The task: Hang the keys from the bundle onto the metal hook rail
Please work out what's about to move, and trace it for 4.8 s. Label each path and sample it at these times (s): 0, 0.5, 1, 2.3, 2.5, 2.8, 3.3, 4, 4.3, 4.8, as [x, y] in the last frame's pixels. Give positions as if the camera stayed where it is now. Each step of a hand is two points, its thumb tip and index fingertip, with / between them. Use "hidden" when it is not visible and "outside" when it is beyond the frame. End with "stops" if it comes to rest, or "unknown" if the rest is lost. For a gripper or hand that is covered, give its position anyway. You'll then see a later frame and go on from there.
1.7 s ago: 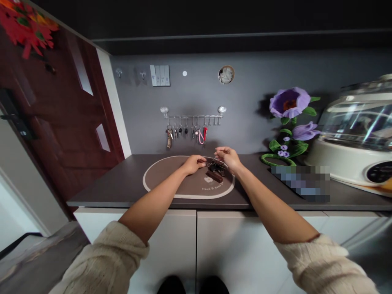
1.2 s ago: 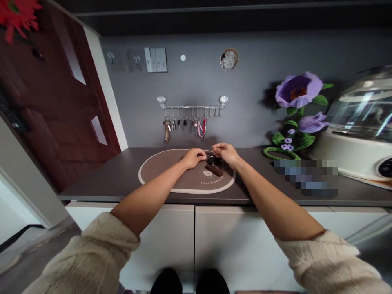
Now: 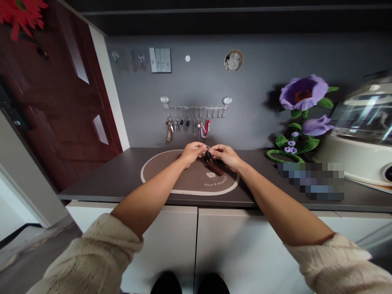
keys with brown leather fob: [212, 164] [210, 164] [210, 162] [216, 132] [216, 130] [214, 131] stops
left hand: [207, 146]/[207, 147] [207, 144]/[207, 145] [207, 143]/[208, 144] [204, 146]/[206, 148] [203, 146]/[205, 147] [203, 146]/[205, 147] [201, 146]/[203, 147] [202, 148]/[204, 149] [206, 153]/[207, 152] [211, 158]/[214, 157]
right hand: [210, 151]/[210, 151] [211, 150]/[209, 149] [212, 148]/[211, 148] [219, 121]/[218, 120] [218, 120]/[217, 118] [216, 120]/[217, 118] [215, 122]/[215, 123] [219, 130]/[219, 127] [224, 134]/[224, 131] [229, 147]/[229, 146]

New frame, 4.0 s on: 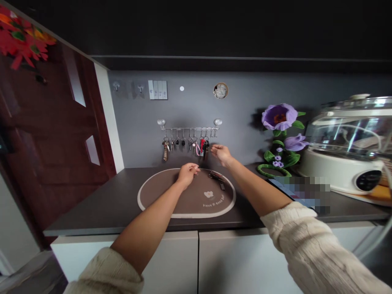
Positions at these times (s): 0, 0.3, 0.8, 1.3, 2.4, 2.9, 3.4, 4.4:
black and silver key bunch: [219, 182] [219, 182] [219, 182] [219, 182] [210, 175] [208, 174] [208, 175] [216, 155]
left hand: [198, 167]/[199, 167] [201, 172]/[202, 170] [207, 176]/[210, 175] [208, 178]/[210, 179] [204, 172]/[205, 167] [206, 166]/[205, 162] [209, 167]/[206, 162] [204, 167]/[204, 167]
right hand: [212, 149]/[212, 146] [217, 152]/[217, 150] [223, 164]/[223, 164] [221, 169]/[221, 167] [212, 171]/[212, 170] [212, 171]/[210, 169] [211, 168]/[211, 169] [218, 149]/[219, 151]

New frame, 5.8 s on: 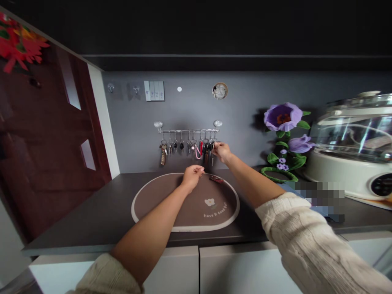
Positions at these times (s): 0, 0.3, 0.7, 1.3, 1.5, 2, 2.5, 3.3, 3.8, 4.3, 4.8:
keys with red tag: [216, 180] [216, 180] [216, 180] [212, 181] [210, 178] [207, 174] [209, 178] [208, 175] [220, 164] [220, 148] [217, 145]
right hand: [214, 143]/[215, 145] [215, 148]/[215, 149] [213, 167]/[212, 168] [209, 180]/[210, 179] [209, 179]/[209, 179] [208, 172]/[207, 176] [207, 172]/[207, 175] [210, 170]/[210, 171] [219, 157]/[220, 159] [222, 143]/[221, 143] [219, 140]/[217, 140]

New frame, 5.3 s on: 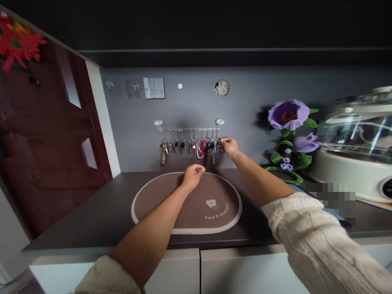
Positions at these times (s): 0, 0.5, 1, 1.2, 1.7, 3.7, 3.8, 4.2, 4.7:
keys with pink loop: [198, 151] [198, 151] [198, 151] [198, 151] [198, 151] hidden [197, 147] [195, 143] [189, 180]
left hand: [205, 169]/[205, 170] [203, 167]/[202, 164] [189, 195]/[169, 155] [180, 212]/[159, 168] [165, 154]/[153, 144] [170, 178]/[165, 182] [167, 177]/[161, 181] [163, 173]/[158, 178] [159, 172]/[157, 175]
right hand: [221, 141]/[220, 142] [223, 148]/[222, 148] [220, 178]/[238, 150] [217, 199]/[236, 163] [215, 153]/[227, 142] unknown

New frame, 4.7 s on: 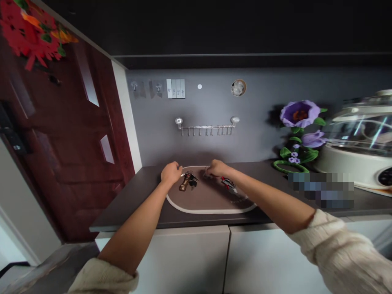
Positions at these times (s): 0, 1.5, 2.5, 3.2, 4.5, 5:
keys with tan fob: [184, 184] [184, 184] [184, 180] [187, 173] [182, 145] [179, 147]
left hand: [182, 167]/[180, 169] [181, 165]/[182, 166] [184, 164]/[185, 165] [184, 159]/[185, 160] [176, 156]/[178, 157] [174, 157]/[177, 159]
right hand: [204, 174]/[210, 173] [191, 168]/[191, 169] [189, 166]/[190, 167] [188, 156]/[188, 158] [188, 136]/[187, 136] [185, 137]/[184, 137]

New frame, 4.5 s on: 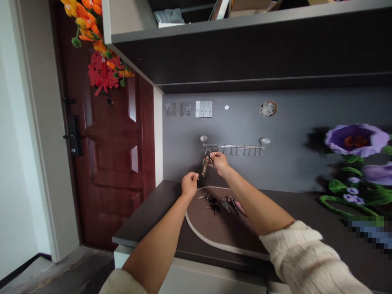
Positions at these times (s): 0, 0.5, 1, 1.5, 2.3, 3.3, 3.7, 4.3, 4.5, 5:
small silver key bunch: hidden hidden hidden [205, 199] [205, 196] [203, 192] [208, 188] [210, 188] [211, 187] [215, 181]
left hand: [197, 174]/[199, 176] [196, 175]/[198, 177] [195, 175]/[197, 178] [197, 179]/[199, 179] [206, 191]/[207, 192] [206, 185]/[205, 184] [208, 181]/[207, 180] [210, 178]/[210, 177] [210, 179]/[210, 177] [208, 179]/[208, 180]
right hand: [211, 155]/[210, 155] [208, 155]/[206, 155] [208, 156]/[206, 158] [212, 169]/[210, 167] [215, 195]/[211, 194] [214, 194]/[211, 194] [212, 183]/[210, 183] [210, 182]/[211, 183] [212, 180]/[212, 181] [217, 175]/[217, 177]

